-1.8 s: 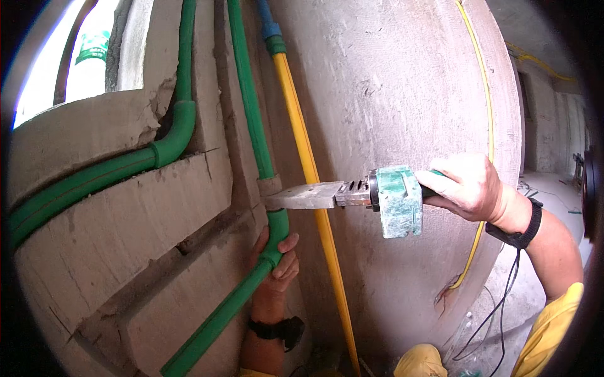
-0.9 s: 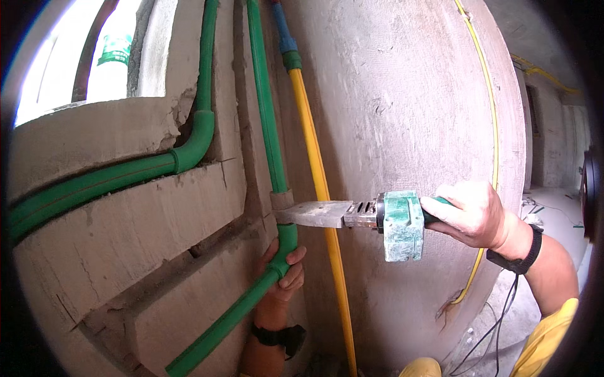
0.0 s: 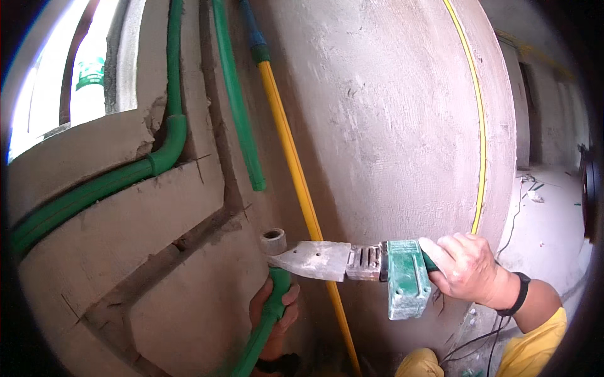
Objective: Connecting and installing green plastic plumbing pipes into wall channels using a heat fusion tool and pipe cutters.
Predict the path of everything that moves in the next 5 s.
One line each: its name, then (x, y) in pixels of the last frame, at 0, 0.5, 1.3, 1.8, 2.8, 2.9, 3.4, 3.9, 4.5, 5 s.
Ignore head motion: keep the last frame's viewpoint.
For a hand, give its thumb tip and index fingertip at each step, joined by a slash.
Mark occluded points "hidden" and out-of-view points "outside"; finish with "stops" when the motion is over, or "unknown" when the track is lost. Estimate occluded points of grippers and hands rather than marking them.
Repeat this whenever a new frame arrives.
heat fusion welding tool: (385, 267) (435, 313) outside hidden hidden hidden hidden hidden hidden hidden
short green pipe with elbow: (262, 332) (346, 308) (323, 339) (314, 359) (232, 257) (232, 253) (239, 244) (237, 241) (239, 243) (238, 231)
left hand: (265, 280)/(285, 282) (353, 272)/(373, 284) (344, 315)/(364, 316) (344, 317)/(360, 319) (255, 156)/(225, 157) (261, 143)/(232, 147) (269, 135)/(254, 148) (273, 134)/(259, 146) (266, 59)/(257, 77) (244, 51)/(246, 75)
right hand: (430, 269)/(428, 243) (451, 329)/(467, 311) outside (415, 324)/(404, 327) (273, 196)/(260, 200) (272, 193)/(257, 197) (279, 188)/(260, 191) (280, 184)/(257, 186) (284, 185)/(259, 189) (284, 178)/(256, 180)

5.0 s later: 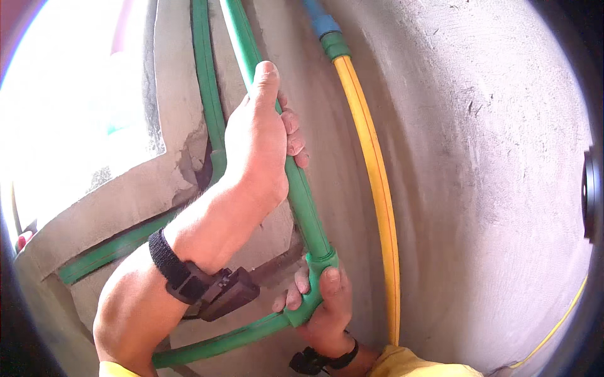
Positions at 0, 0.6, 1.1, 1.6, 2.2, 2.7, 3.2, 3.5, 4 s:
short green pipe with elbow: (255, 331) (263, 320) (249, 304) (244, 301) (245, 296) (243, 294) (243, 292) (240, 290) (237, 296)
long straight green pipe: (273, 121) (276, 125) (293, 163) (281, 166) (285, 164) (285, 167) (294, 202) (298, 216) (272, 130)
left hand: (265, 68)/(280, 105) (266, 74)/(282, 111) (234, 256)/(225, 232) (190, 330)/(173, 314) (188, 329)/(170, 315) (174, 329)/(152, 318) (170, 325)/(148, 315) (164, 322)/(144, 313) (172, 329)/(148, 319)
right hand: (336, 270)/(306, 256) (331, 261)/(305, 252) (320, 234)/(296, 236) (320, 256)/(317, 260) (306, 257)/(300, 267) (304, 254)/(298, 261) (304, 254)/(300, 259) (300, 255)/(297, 266) (297, 260)/(292, 266)

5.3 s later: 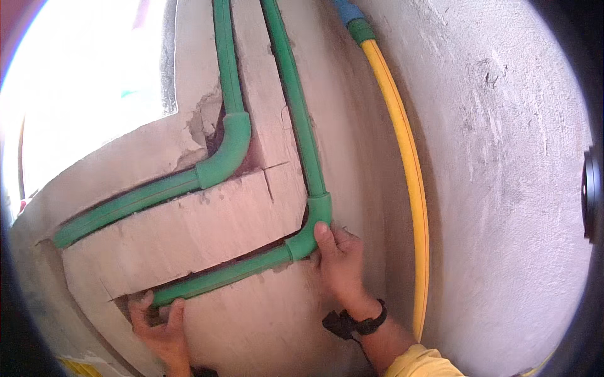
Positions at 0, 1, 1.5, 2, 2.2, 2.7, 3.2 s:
short green pipe with elbow: (249, 268) (242, 266) (227, 264) (249, 263) (246, 274) (246, 302) (241, 291)
long straight green pipe: (293, 94) (282, 102) (264, 66) (297, 121) (295, 109) (293, 84) (295, 110)
left hand: (176, 307)/(150, 297) (160, 304)/(140, 295) (149, 296)/(130, 292) (168, 300)/(141, 292) (167, 310)/(139, 301) (179, 340)/(141, 328) (190, 330)/(146, 322)
right hand: (320, 224)/(317, 248) (311, 221)/(305, 244) (298, 226)/(294, 239) (315, 220)/(307, 240) (317, 229)/(313, 246) (361, 211)/(324, 202) (352, 203)/(320, 194)

